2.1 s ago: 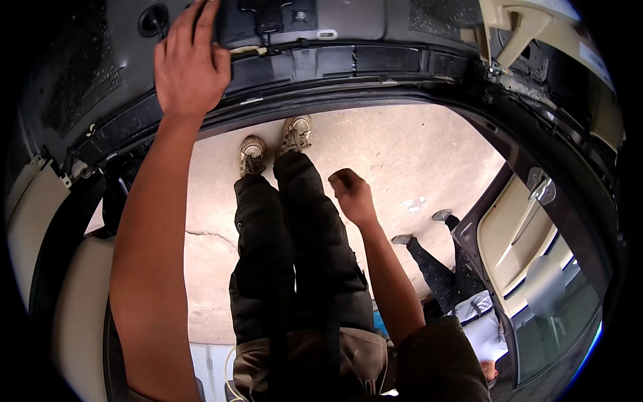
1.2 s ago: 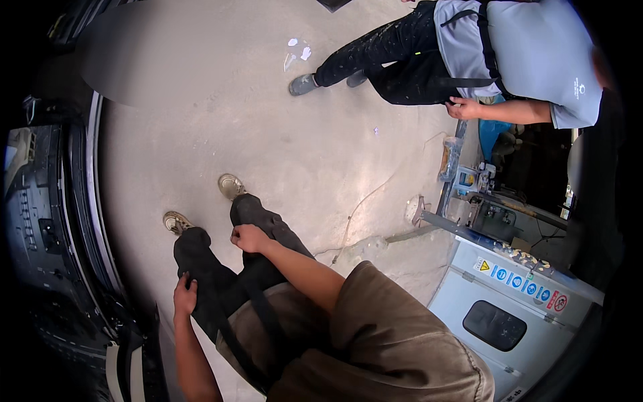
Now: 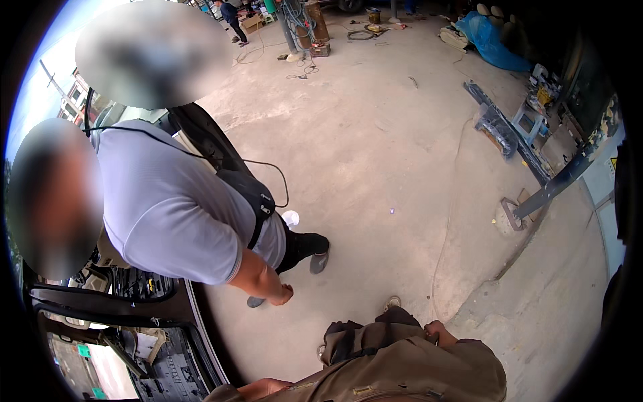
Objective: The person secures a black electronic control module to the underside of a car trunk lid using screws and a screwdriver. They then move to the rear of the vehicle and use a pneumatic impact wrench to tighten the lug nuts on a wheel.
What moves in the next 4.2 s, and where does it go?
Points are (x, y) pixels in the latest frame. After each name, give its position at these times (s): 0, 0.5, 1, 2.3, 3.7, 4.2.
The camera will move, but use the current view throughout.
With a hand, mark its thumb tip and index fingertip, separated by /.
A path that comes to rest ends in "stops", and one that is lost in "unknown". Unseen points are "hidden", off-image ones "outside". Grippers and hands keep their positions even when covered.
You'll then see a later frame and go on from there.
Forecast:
left hand: (299, 386)/(304, 389) (357, 257)/(364, 264) (352, 91)/(358, 96) (348, 17)/(350, 21) (341, 1)/(342, 3) (345, 1)/(346, 2)
right hand: (422, 324)/(422, 328) (427, 209)/(430, 215) (430, 142)/(432, 152) (387, 48)/(387, 51) (369, 16)/(368, 17) (365, 9)/(364, 11)

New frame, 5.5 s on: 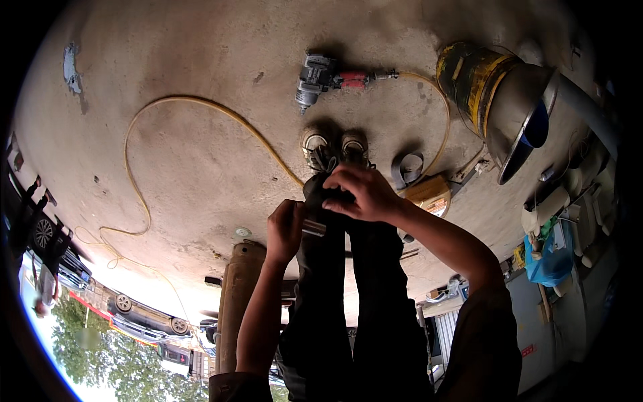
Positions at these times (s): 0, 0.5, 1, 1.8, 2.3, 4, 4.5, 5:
grey pneumatic impact wrench with red handle: (320, 77) (323, 76) (308, 79) outside hidden hidden hidden hidden
chrome deep socket: (313, 228) (273, 235) (264, 229) outside hidden hidden hidden hidden
yellow air hose: (176, 97) (176, 97) (163, 92) (53, 307) hidden outside (120, 397) (101, 399)
left hand: (299, 201)/(303, 207) (257, 222)/(274, 233) (251, 222)/(273, 229) outside unknown
right hand: (330, 195)/(333, 179) (354, 100)/(362, 81) (311, 101)/(312, 108) outside unknown

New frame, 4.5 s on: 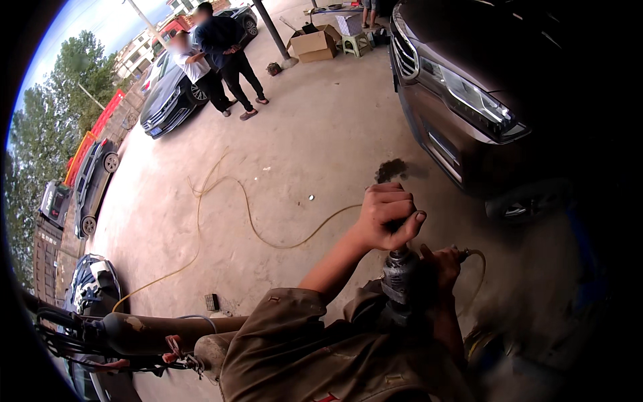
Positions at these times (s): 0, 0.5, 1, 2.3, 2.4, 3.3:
grey pneumatic impact wrench with red handle: (404, 287) (526, 209) (552, 253) (600, 234) (608, 223) (545, 244)
chrome deep socket: (493, 284) (574, 168) (579, 189) (597, 193) (603, 188) (542, 213)
yellow air hose: (296, 244) (364, 242) (516, 268) (567, 191) (571, 195) (503, 272)
right hand: (427, 261)/(429, 246) (500, 159)/(513, 143) (544, 235)/(549, 217) (618, 179)/(605, 169) (612, 177)/(603, 174) (545, 211)/(541, 217)

